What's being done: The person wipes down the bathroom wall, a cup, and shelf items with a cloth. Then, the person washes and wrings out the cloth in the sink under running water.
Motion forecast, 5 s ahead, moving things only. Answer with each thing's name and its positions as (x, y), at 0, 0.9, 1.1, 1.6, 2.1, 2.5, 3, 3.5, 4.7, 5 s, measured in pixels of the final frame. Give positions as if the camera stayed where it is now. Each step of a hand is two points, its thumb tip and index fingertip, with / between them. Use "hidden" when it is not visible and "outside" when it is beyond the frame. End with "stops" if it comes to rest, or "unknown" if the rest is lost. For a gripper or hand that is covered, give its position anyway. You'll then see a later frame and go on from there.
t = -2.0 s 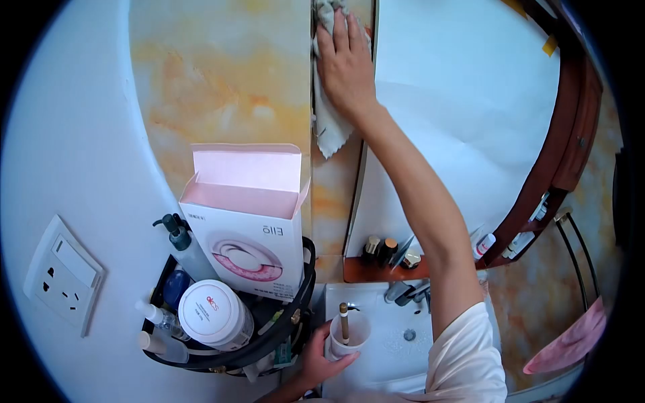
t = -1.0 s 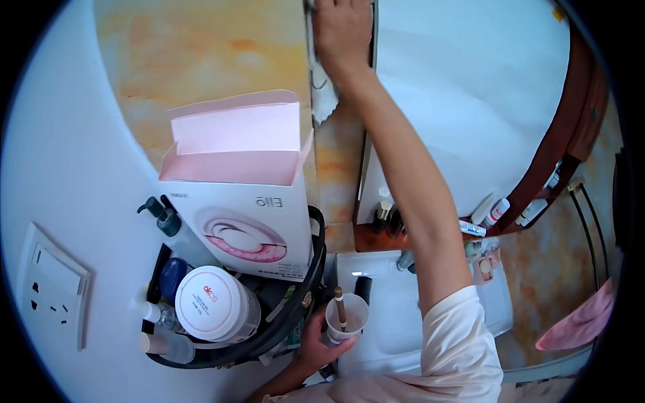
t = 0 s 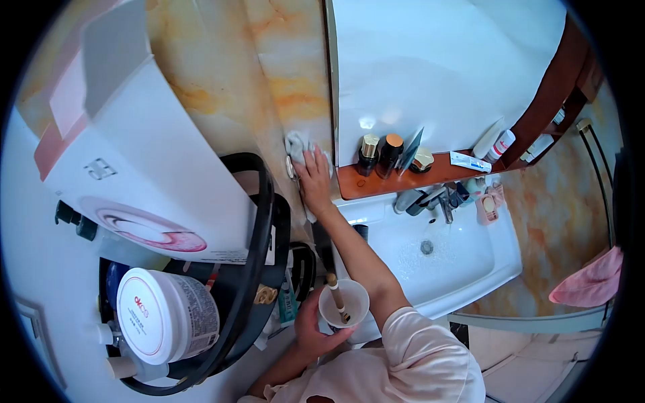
white cleaning cloth: (299, 153) (332, 198) (316, 188) (321, 197) (337, 200) (349, 202) (324, 202) (336, 200) (314, 198) (367, 199)
translucent plastic cup with a brush: (344, 304) (330, 296) (319, 293) (310, 295) (313, 302) (316, 320) (344, 325) (331, 335) (351, 338) (347, 341)
left hand: (353, 325)/(326, 288) (348, 319)/(316, 282) (342, 315)/(306, 283) (337, 318)/(294, 283) (337, 319)/(294, 294) (340, 332)/(296, 309) (367, 337)/(328, 314) (356, 343)/(313, 326) (374, 344)/(336, 332) (373, 347)/(334, 337)
right hand: (300, 173)/(294, 163) (349, 190)/(363, 184) (314, 194)/(329, 183) (340, 190)/(358, 185) (358, 189)/(378, 184) (360, 190)/(373, 186) (337, 192)/(350, 183) (350, 189)/(363, 181) (319, 192)/(327, 180) (381, 180)/(388, 175)

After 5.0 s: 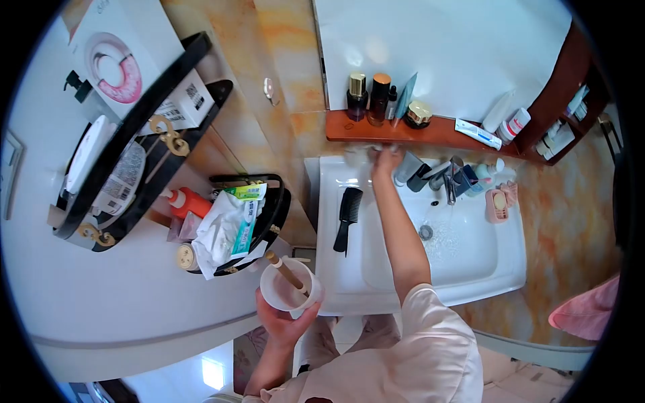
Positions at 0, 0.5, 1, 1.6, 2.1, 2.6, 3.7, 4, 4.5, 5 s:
white cleaning cloth: (363, 157) (320, 163) (372, 177) (419, 247) (428, 250) (422, 248) (471, 228) (495, 236) (455, 248) (395, 283)
translucent plastic cup with a brush: (289, 286) (288, 228) (301, 170) outside outside outside outside stops
left hand: (319, 304)/(275, 275) (323, 245)/(276, 209) (341, 203)/(280, 133) outside outside (299, 8)/outside (451, 264)/(443, 212) (480, 289)/(470, 238) (454, 258)/(449, 249) (367, 285)/(333, 239)
right hand: (379, 139)/(389, 136) (330, 155)/(335, 149) (378, 183)/(380, 170) (424, 245)/(426, 233) (436, 245)/(437, 234) (429, 245)/(429, 234) (481, 241)/(482, 204) (513, 266)/(511, 215) (470, 268)/(469, 228) (435, 261)/(428, 230)

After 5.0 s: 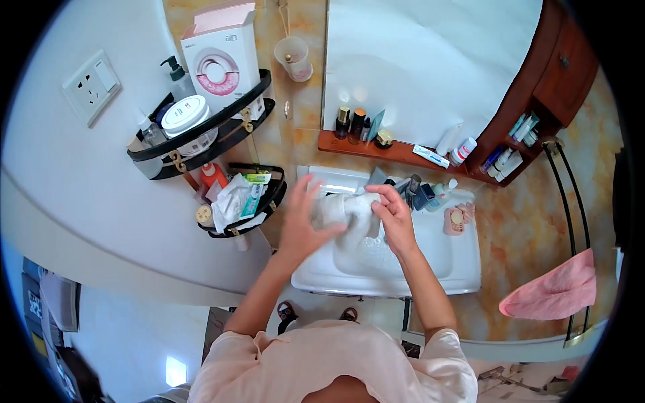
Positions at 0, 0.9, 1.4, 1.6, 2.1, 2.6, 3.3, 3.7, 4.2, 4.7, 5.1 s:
white cleaning cloth: (351, 216) outside outside hidden hidden hidden hidden outside outside outside (221, 93)
left hand: (335, 217)/(319, 184) (260, 219)/(253, 186) (229, 186)/(226, 171) (230, 190)/(229, 178) (224, 178)/(222, 172) (225, 169)/(225, 163) (251, 222)/(251, 215) (252, 238)/(254, 229) (245, 232)/(245, 224) (210, 205)/(210, 199) (144, 177)/(136, 167)
right hand: (373, 204)/(369, 187) (365, 30)/outside outside unknown

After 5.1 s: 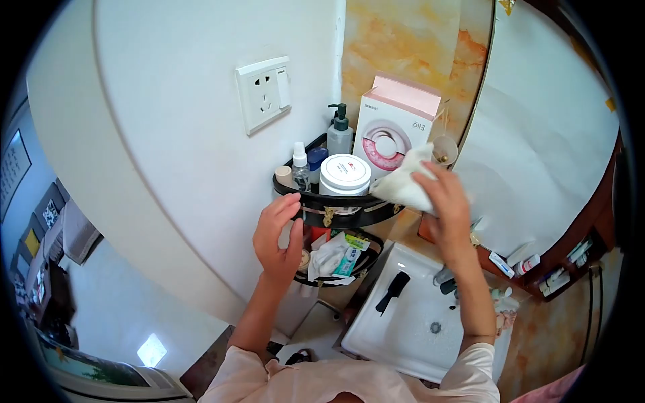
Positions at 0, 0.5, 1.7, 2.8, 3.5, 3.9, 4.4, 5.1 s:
white cleaning cloth: (408, 181) (304, 197) (412, 286) (445, 305) (397, 222) (402, 203) (384, 200) (410, 192)
left hand: (298, 220)/(298, 208) (269, 222)/(255, 200) (353, 187)/(353, 160) (356, 228)/(364, 207) (324, 266)/(327, 256) (294, 265)/(296, 256) (288, 250)/(290, 239) (289, 243)/(286, 229)
right hand: (430, 206)/(422, 175) (316, 224)/(302, 199) (415, 289)/(420, 277) (452, 304)/(448, 300) (399, 243)/(406, 214) (403, 225)/(403, 195) (393, 226)/(388, 194) (412, 215)/(415, 186)

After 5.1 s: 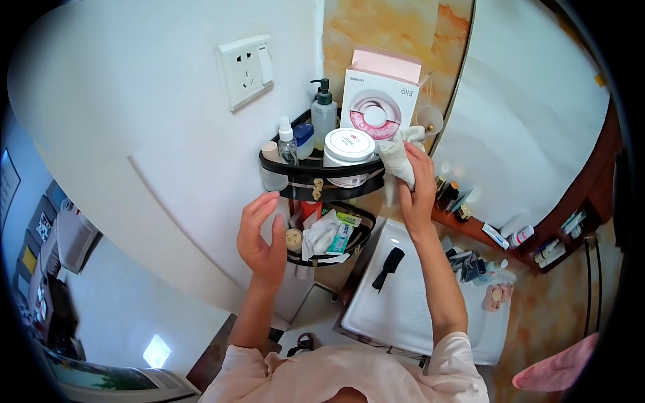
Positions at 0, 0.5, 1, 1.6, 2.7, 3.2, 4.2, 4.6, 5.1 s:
white cleaning cloth: (399, 159) (430, 252) (446, 334) (430, 342) (432, 305) (430, 304) (432, 310) (427, 303) (435, 310)
left hand: (279, 217)/(276, 201) (358, 257)/(363, 244) (380, 300)/(382, 295) (400, 335)/(403, 329) (414, 300)/(410, 302) (423, 306)/(418, 297) (412, 301)/(409, 297) (424, 302)/(416, 305) (431, 300)/(431, 303)
right hand: (403, 183)/(403, 153) (452, 243)/(442, 234) (455, 328)/(456, 327) (426, 350)/(431, 341) (445, 316)/(449, 312) (441, 307)/(441, 306) (452, 314)/(457, 310) (429, 313)/(435, 303) (440, 299)/(440, 302)

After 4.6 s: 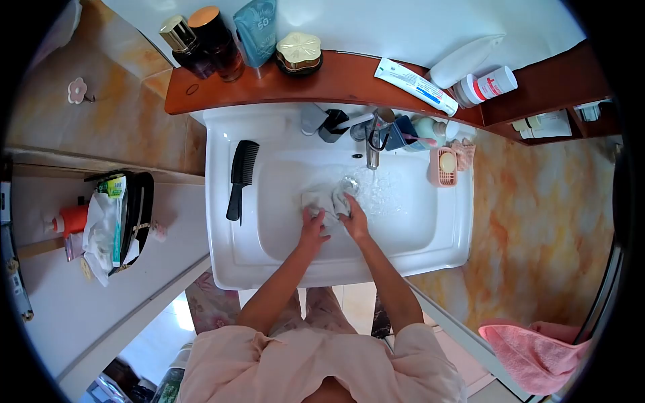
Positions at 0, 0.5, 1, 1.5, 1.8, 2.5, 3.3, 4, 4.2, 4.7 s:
white cleaning cloth: (329, 204) (344, 214) (332, 198) (332, 215) (331, 210) (322, 218) (323, 218) (325, 217) (315, 213) (321, 220)
left hand: (320, 208)/(315, 208) (333, 198)/(338, 198) (323, 205)/(312, 201) (323, 196)/(326, 196) (309, 201)/(294, 197) (319, 200)/(329, 197) (318, 198)/(328, 201) (309, 207)/(309, 207) (309, 213)/(299, 208) (320, 221)/(312, 210)
right hand: (338, 217)/(343, 199) (346, 198)/(348, 200) (347, 215)/(350, 198) (335, 202)/(338, 210) (351, 209)/(358, 198) (326, 210)/(327, 216) (322, 227)/(324, 211) (352, 194)/(353, 197) (382, 170)/(376, 170) (354, 198)/(353, 198)

